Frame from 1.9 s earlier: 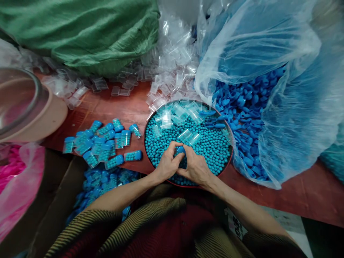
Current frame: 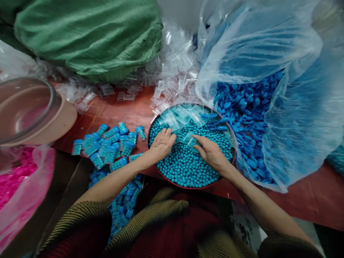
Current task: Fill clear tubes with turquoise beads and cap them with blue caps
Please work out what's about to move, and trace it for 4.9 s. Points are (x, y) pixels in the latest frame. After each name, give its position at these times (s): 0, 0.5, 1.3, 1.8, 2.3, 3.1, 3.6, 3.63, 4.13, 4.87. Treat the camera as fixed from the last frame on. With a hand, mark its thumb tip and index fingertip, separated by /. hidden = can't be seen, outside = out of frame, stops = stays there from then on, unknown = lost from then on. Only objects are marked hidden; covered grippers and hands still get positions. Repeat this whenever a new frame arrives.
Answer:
clear tube: (188, 138) (187, 146) hidden hidden hidden (183, 149) (183, 151) (184, 152) (188, 150) (175, 154)
left hand: (173, 141)/(176, 140) (183, 152)/(187, 140) (185, 154)/(188, 148) (185, 158)/(191, 149) (184, 157)/(184, 149) (182, 156)/(184, 144) (184, 156)/(183, 143) (184, 156)/(183, 143) (186, 156)/(189, 140) (172, 160)/(175, 143)
right hand: (193, 146)/(188, 139) (190, 150)/(188, 145) (194, 147)/(192, 140) (191, 144)/(186, 144) (184, 134)/(179, 130) (189, 143)/(183, 141) (177, 129)/(173, 124) (177, 129)/(174, 125) (191, 143)/(184, 133) (202, 144)/(203, 135)

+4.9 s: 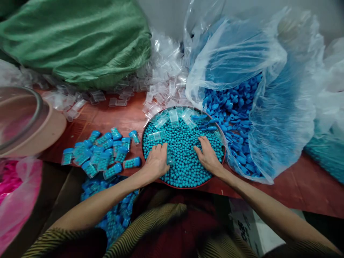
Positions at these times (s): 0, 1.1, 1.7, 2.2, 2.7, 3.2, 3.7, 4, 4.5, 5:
clear tube: (169, 156) (179, 144) (179, 146) (179, 148) (179, 146) (181, 147) (183, 148) (184, 149) (183, 151) (185, 152)
left hand: (167, 162)/(169, 145) (183, 150)/(175, 133) (182, 151)/(185, 144) (181, 151)/(180, 144) (183, 149)/(181, 146) (182, 152)/(184, 147) (183, 151)/(184, 148) (186, 152)/(188, 150) (189, 151)/(189, 147) (190, 150)/(189, 141)
right hand: (194, 145)/(195, 136) (191, 122)/(181, 125) (171, 140)/(173, 128) (200, 139)/(199, 137) (206, 136)/(198, 132) (197, 145)/(196, 140) (199, 150)/(198, 149) (192, 150)/(188, 147) stops

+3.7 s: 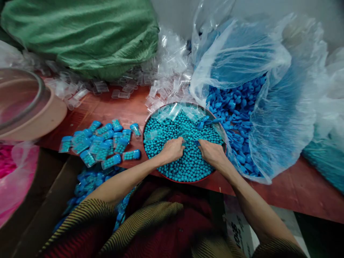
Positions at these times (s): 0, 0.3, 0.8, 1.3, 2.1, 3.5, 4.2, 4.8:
left hand: (184, 147)/(185, 144) (187, 147)/(189, 146) (192, 145)/(190, 143) (192, 145)/(191, 136) (188, 148)/(188, 138) (142, 143)/(144, 138) (187, 142)/(186, 139) (186, 137)/(186, 132)
right hand: (199, 147)/(198, 146) (193, 146)/(189, 144) (196, 146)/(187, 141) (195, 145)/(188, 143) (190, 144)/(189, 137) (201, 130)/(200, 130) (191, 141)/(189, 136) (190, 136)/(184, 130)

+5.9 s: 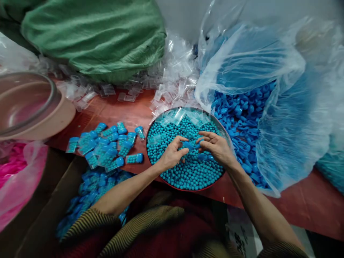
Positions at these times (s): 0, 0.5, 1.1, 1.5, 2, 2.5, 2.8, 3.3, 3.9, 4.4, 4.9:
clear tube: (187, 148) (187, 145) (186, 154) (132, 148) hidden hidden hidden hidden hidden hidden hidden
clear tube: hidden hidden hidden hidden hidden hidden (191, 139) (192, 141) (192, 145) stops
blue cap: (188, 145) (187, 140) (185, 147) (133, 145) hidden hidden hidden hidden hidden hidden hidden
blue cap: hidden hidden (211, 157) (207, 156) (203, 154) (203, 143) (203, 137) (194, 137) (194, 141) (193, 144) (193, 141)
left hand: (189, 149)/(189, 142) (189, 147)/(190, 135) (188, 150)/(188, 145) (136, 148)/(136, 141) (183, 151)/(184, 144) (192, 144)/(192, 143) (191, 138)/(192, 141) (193, 142)/(195, 137) (196, 148)/(196, 132) (194, 149)/(195, 141) (193, 149)/(194, 134)
right hand: (199, 141)/(196, 135) (180, 159)/(189, 133) (177, 161)/(186, 141) (196, 155)/(192, 149) (201, 156)/(200, 153) (202, 158)/(196, 152) (203, 140)/(201, 135) (200, 140)/(196, 138) (200, 143)/(198, 143) (199, 149)/(195, 147) (194, 149)/(192, 137)

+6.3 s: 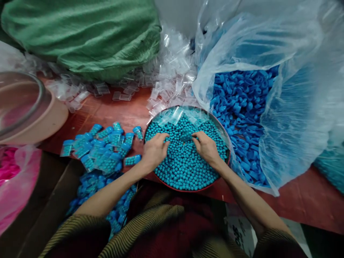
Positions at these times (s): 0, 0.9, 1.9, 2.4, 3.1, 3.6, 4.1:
clear tube: (185, 138) (188, 137) (188, 138) (188, 140) (186, 144) (186, 145) (187, 148)
blue cap: hidden hidden hidden (196, 136) (201, 145) (192, 143) (189, 144)
bunch of blue caps: hidden (227, 121) (214, 126) stops
left hand: (167, 141)/(169, 136) (189, 138)/(188, 134) (189, 139)/(189, 138) (193, 142)/(190, 139) (187, 147)/(187, 143) (188, 148)/(190, 137) (190, 149)/(192, 139)
right hand: (191, 139)/(188, 137) (221, 120)/(220, 117) (209, 138)/(206, 138) (198, 139)/(193, 135) (198, 146)/(195, 141) (195, 146)/(188, 144) (195, 146)/(192, 142)

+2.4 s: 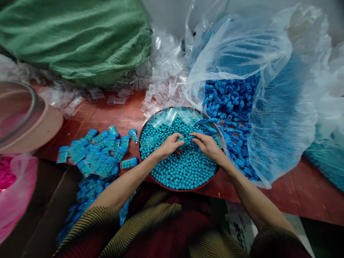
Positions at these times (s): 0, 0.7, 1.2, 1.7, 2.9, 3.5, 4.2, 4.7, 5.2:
clear tube: (182, 140) (181, 145) (181, 145) (182, 149) (181, 154) (182, 151) (181, 158) (123, 143) hidden
blue cap: (191, 137) (195, 145) (187, 144) (183, 144) (182, 150) (183, 148) (181, 151) (123, 139) hidden
left hand: (187, 143)/(184, 140) (182, 147)/(182, 144) (183, 149)/(185, 138) (184, 150)/(187, 139) (186, 158)/(187, 147) (186, 157)/(185, 141) (185, 154)/(184, 151) (125, 142)/(121, 133) (181, 137)/(180, 129)
right hand: (193, 139)/(187, 136) (193, 146)/(190, 142) (190, 147)/(182, 145) (189, 146)/(186, 143) (187, 154)/(183, 155) (186, 146)/(186, 142) (173, 166)/(180, 145) (193, 141)/(192, 136) (198, 138)/(196, 138)

